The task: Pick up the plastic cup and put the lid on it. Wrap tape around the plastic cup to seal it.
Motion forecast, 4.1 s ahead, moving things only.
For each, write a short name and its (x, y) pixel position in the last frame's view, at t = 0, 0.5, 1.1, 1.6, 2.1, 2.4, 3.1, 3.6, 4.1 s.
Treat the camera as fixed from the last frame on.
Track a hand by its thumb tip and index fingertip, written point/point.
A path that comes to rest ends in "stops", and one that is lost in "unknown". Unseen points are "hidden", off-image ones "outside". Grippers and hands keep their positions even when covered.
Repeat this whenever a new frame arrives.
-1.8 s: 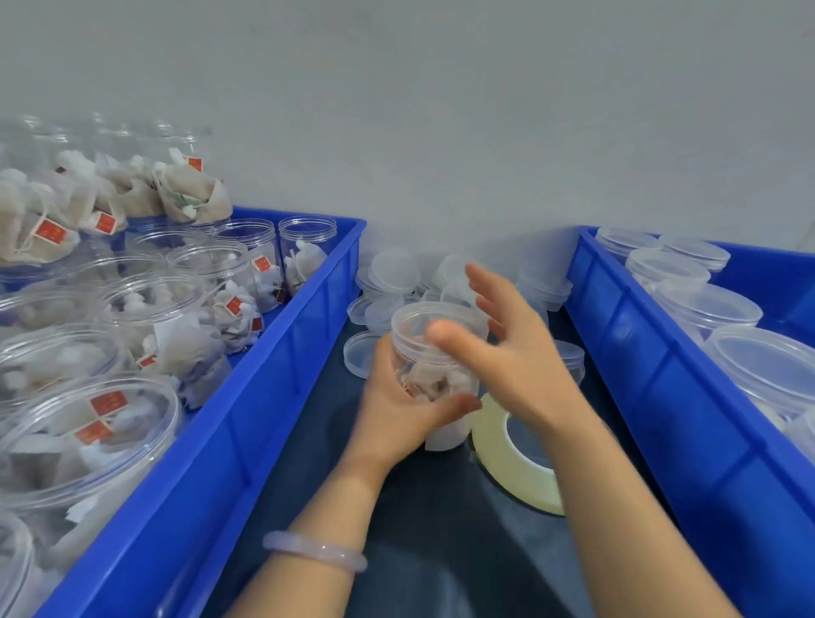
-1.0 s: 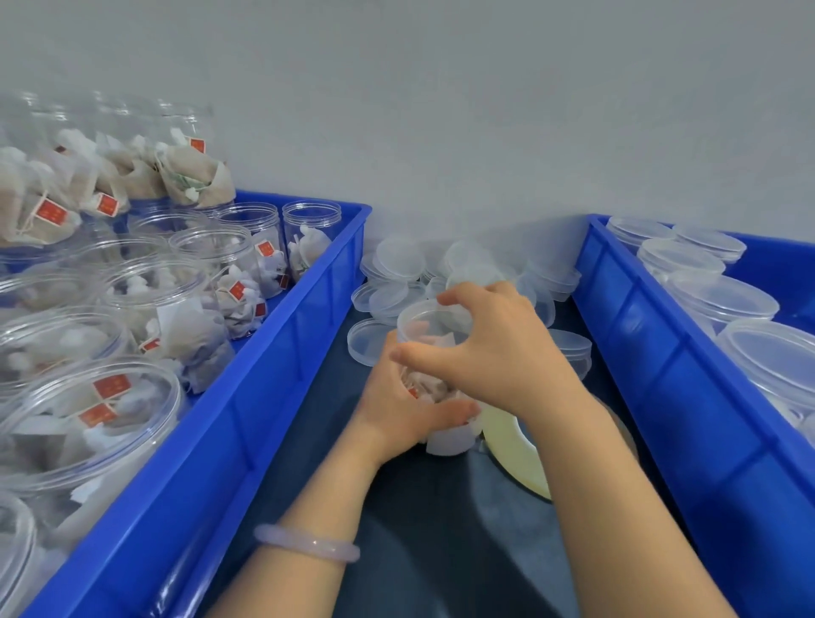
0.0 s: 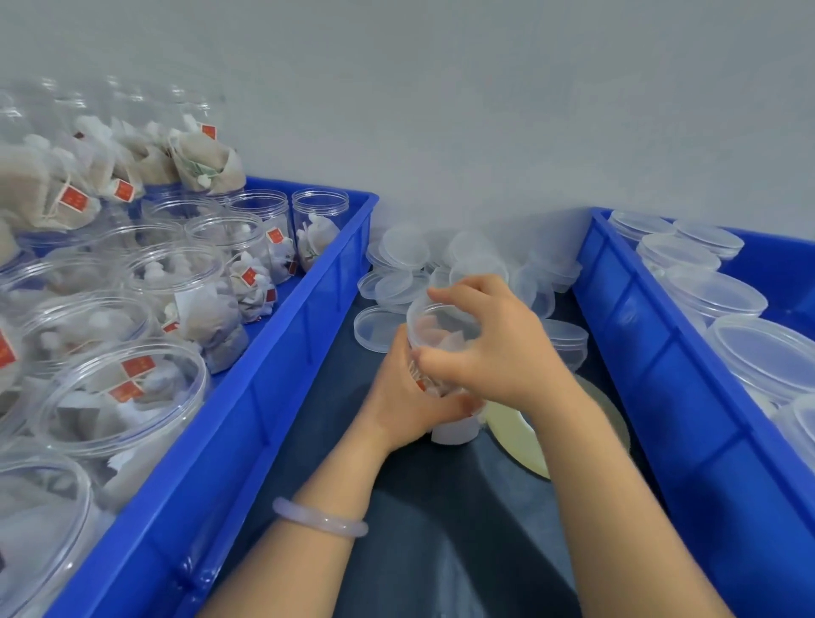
clear plastic cup of tea bags: (450, 380) (453, 379) (452, 375) (451, 369) (456, 371) (417, 354) (426, 353) stops
translucent round plastic lid: (447, 320) (451, 320) (452, 318) (451, 312) (462, 316) (421, 305) stops
yellowish roll of clear tape: (556, 422) (556, 422) (556, 422) (556, 422) (556, 422) (556, 422) (557, 418) (526, 417) (531, 414)
left hand: (476, 399)/(447, 333) (492, 382)/(459, 346) (477, 392)/(449, 322) (486, 369)/(477, 331) (484, 375)/(454, 335) (458, 356)/(409, 307) (461, 396)/(412, 376) (455, 409)/(464, 412) (458, 408)/(467, 414)
right hand: (413, 351)/(419, 282) (408, 335)/(443, 287) (425, 357)/(426, 277) (399, 328)/(444, 263) (407, 329)/(454, 282) (433, 336)/(486, 287) (496, 434)/(503, 372) (465, 421)/(471, 378) (465, 428)/(469, 390)

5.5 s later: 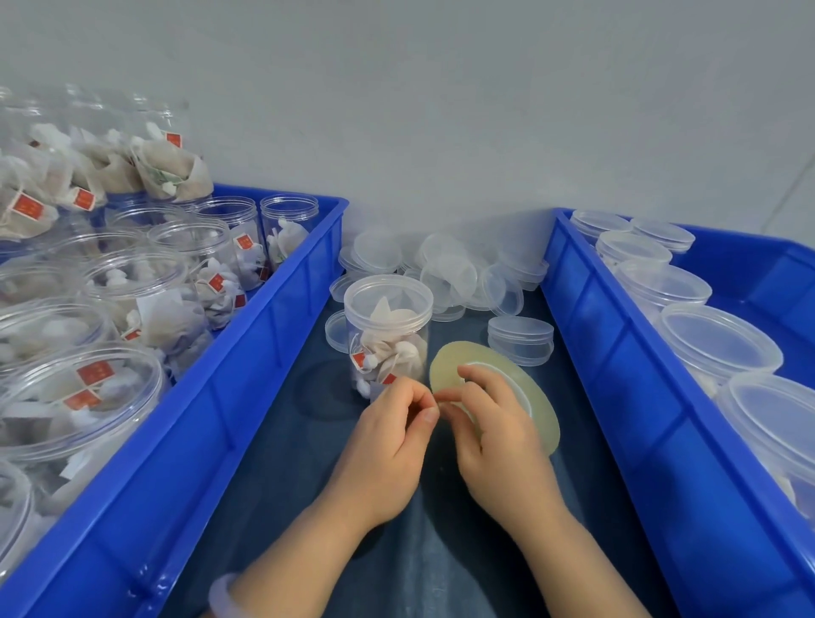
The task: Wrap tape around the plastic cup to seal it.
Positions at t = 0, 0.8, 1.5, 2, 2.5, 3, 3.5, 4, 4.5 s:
clear plastic cup of tea bags: (388, 347) (388, 347) (391, 353) (390, 354) (381, 407) (396, 430) (396, 410) (372, 398) (385, 421)
translucent round plastic lid: (388, 302) (388, 302) (390, 304) (389, 304) (383, 331) (401, 347) (412, 334) (372, 324) (387, 339)
yellowish roll of clear tape: (494, 399) (501, 359) (492, 321) (493, 328) (513, 378) (527, 393) (526, 400) (495, 388) (501, 388)
left hand: (427, 404)/(435, 419) (403, 341)/(386, 303) (442, 352)/(382, 300) (431, 336)/(382, 300) (391, 365)/(373, 315) (396, 364)/(402, 332) (387, 324)/(377, 298) (393, 324)/(384, 324) (387, 346)/(418, 342)
right hand: (447, 409)/(435, 395) (465, 364)/(459, 365) (424, 331)/(421, 332) (425, 322)/(424, 327) (429, 366)/(441, 342) (440, 355)/(442, 344) (433, 345)/(425, 341) (406, 358)/(412, 301) (415, 362)/(410, 320)

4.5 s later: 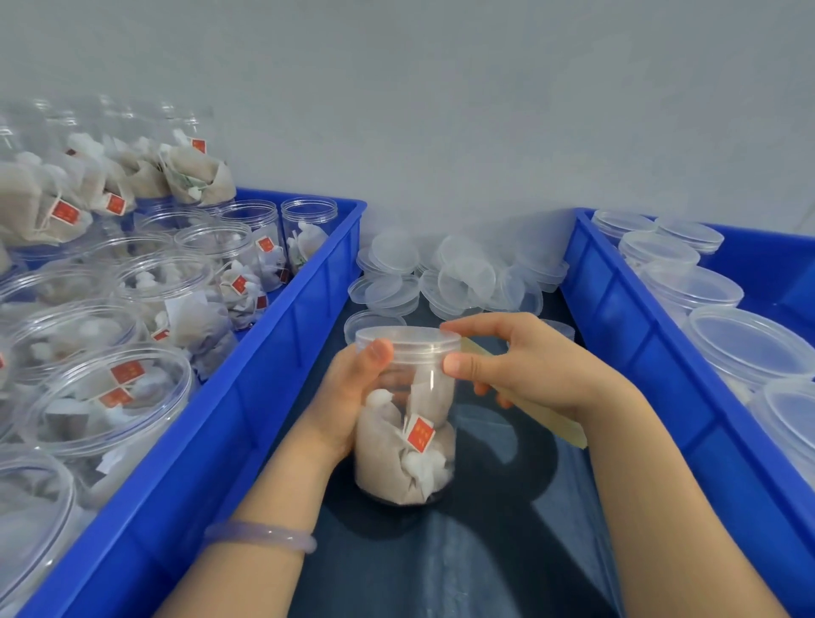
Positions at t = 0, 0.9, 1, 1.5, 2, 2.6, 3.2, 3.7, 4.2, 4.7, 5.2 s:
clear plastic cup of tea bags: (406, 423) (404, 416) (405, 418) (413, 424) (396, 406) (407, 431) (402, 428) (402, 437) (408, 429) (390, 426) (397, 437)
translucent round plastic lid: (407, 342) (414, 339) (418, 339) (427, 344) (402, 332) (410, 347) (409, 347) (408, 354) (418, 347) (393, 346) (402, 352)
yellowish roll of clear tape: (525, 392) (542, 394) (543, 400) (536, 409) (533, 401) (533, 388) (529, 392) (538, 407) (530, 408) (530, 386) (516, 406)
left hand: (409, 349)/(438, 345) (436, 342)/(414, 325) (427, 349)/(412, 325) (441, 365)/(418, 313) (428, 352)/(393, 304) (418, 363)/(413, 324) (427, 361)/(403, 312) (421, 364)/(411, 320) (430, 355)/(391, 283) (410, 360)/(391, 305) (406, 373)/(411, 320)
right hand: (437, 365)/(430, 323) (445, 358)/(446, 322) (447, 359)/(448, 329) (458, 374)/(440, 354) (448, 379)/(436, 324) (451, 370)/(442, 335) (428, 363)/(432, 324) (447, 367)/(439, 338) (444, 379)/(435, 343) (446, 371)/(435, 336) (425, 390)/(418, 345)

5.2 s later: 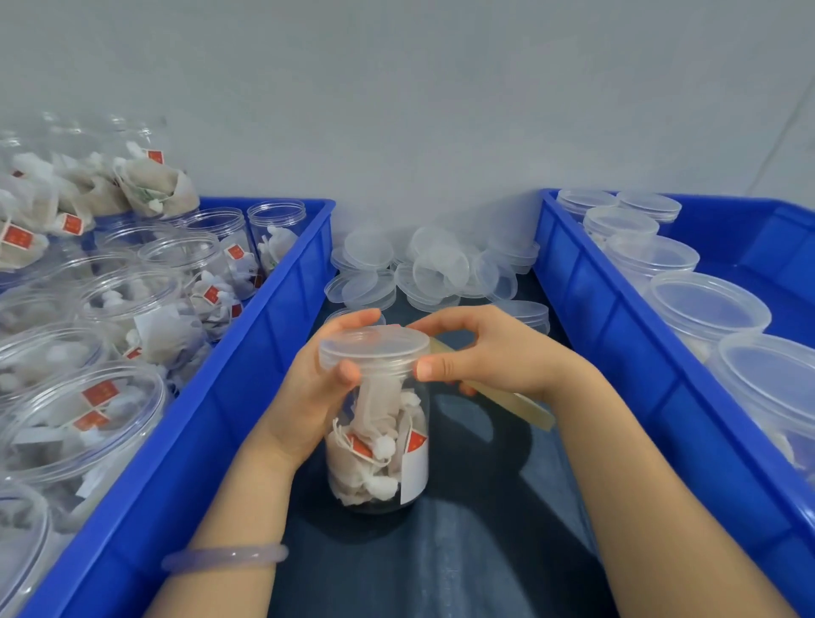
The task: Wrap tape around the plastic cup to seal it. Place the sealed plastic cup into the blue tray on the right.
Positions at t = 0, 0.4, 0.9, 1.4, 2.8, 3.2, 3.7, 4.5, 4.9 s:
clear plastic cup of tea bags: (377, 428) (373, 422) (387, 403) (382, 399) (366, 387) (366, 379) (349, 393) (500, 337) outside
translucent round plastic lid: (374, 345) (394, 348) (398, 338) hidden (360, 329) (360, 326) (342, 337) (497, 236) outside
yellowish roll of clear tape: (490, 386) (482, 384) (485, 374) (495, 386) (512, 402) stops
left hand: (375, 365)/(383, 313) (459, 411)/(416, 305) (431, 365)/(432, 310) (431, 370)/(427, 330) (323, 302)/(389, 315) (319, 307)/(385, 318) (335, 305)/(369, 298) (404, 222)/(432, 243) (757, 45)/(709, 54)
right hand: (399, 379)/(392, 337) (409, 389)/(394, 331) (416, 366)/(431, 361) (438, 360)/(415, 374) (384, 367)/(403, 286) (392, 351)/(392, 304) (407, 280)/(378, 309) (470, 241)/(441, 225) outside

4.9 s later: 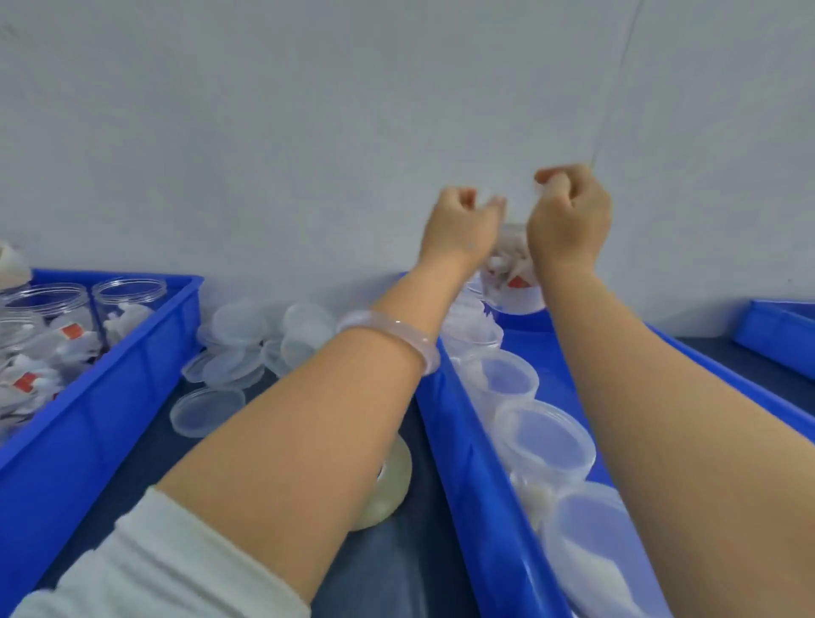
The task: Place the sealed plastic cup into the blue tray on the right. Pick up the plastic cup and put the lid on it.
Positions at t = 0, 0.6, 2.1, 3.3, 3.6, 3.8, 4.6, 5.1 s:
clear plastic cup of tea bags: (513, 259) (501, 339) hidden (499, 330) stops
translucent round plastic lid: (513, 210) (503, 310) hidden (500, 309) stops
clear plastic cup of tea bags: (15, 380) hidden (94, 315) (254, 434) (254, 441) (256, 439) (256, 439) (262, 445)
translucent round plastic lid: (208, 412) (208, 412) (208, 412) (197, 315) (239, 378) (253, 381) (246, 385) (258, 356)
left hand: (496, 196)/(476, 196) (491, 319)/(466, 310) (59, 250)/(75, 242) (137, 320)/(147, 307) (185, 345)/(186, 371) (207, 357)/(203, 348) (166, 382)/(238, 376) (169, 389)/(235, 383)
right hand: (560, 185)/(533, 172) (502, 320)/(505, 316) (43, 300)/(120, 236) (188, 467)/(261, 385) (189, 466)/(263, 383) (189, 466)/(264, 384) (251, 402)/(295, 377) (196, 371)/(216, 337)

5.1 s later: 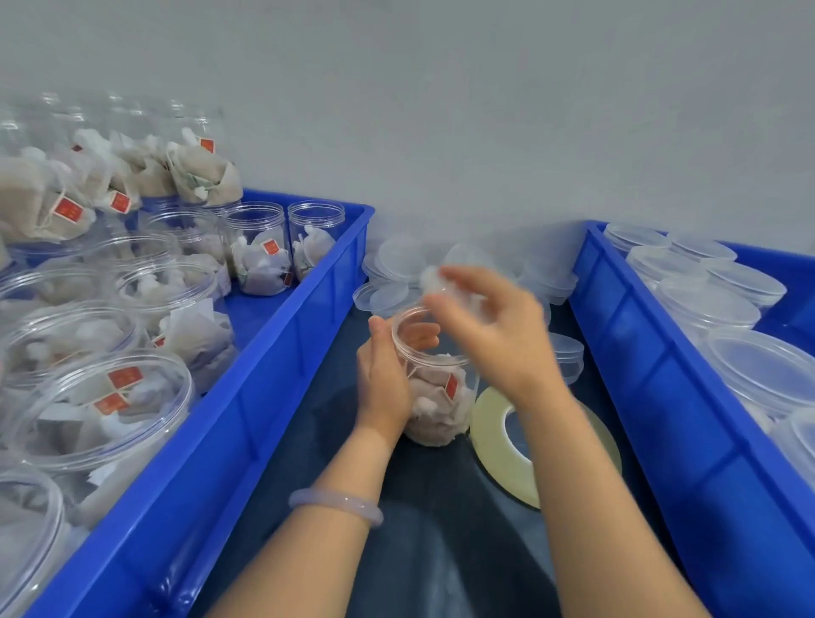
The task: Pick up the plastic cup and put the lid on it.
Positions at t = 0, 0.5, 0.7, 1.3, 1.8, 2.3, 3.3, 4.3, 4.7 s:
translucent round plastic lid: (463, 293) (434, 320) (430, 322) (425, 323) (428, 317) (449, 304) (434, 318) stops
left hand: (370, 313)/(426, 318) (374, 312)/(426, 320) (373, 315)/(424, 328) (389, 313)/(431, 323) (381, 324)/(426, 342) (391, 316)/(439, 332) (416, 339)/(416, 323) (391, 310)/(445, 327) (389, 313)/(435, 328)
right hand: (416, 300)/(429, 266) (390, 337)/(408, 290) (389, 349)/(405, 296) (383, 334)/(381, 296) (380, 324)/(386, 294) (404, 323)/(406, 283) (406, 343)/(404, 282) (408, 352)/(421, 291) (406, 356)/(417, 280)

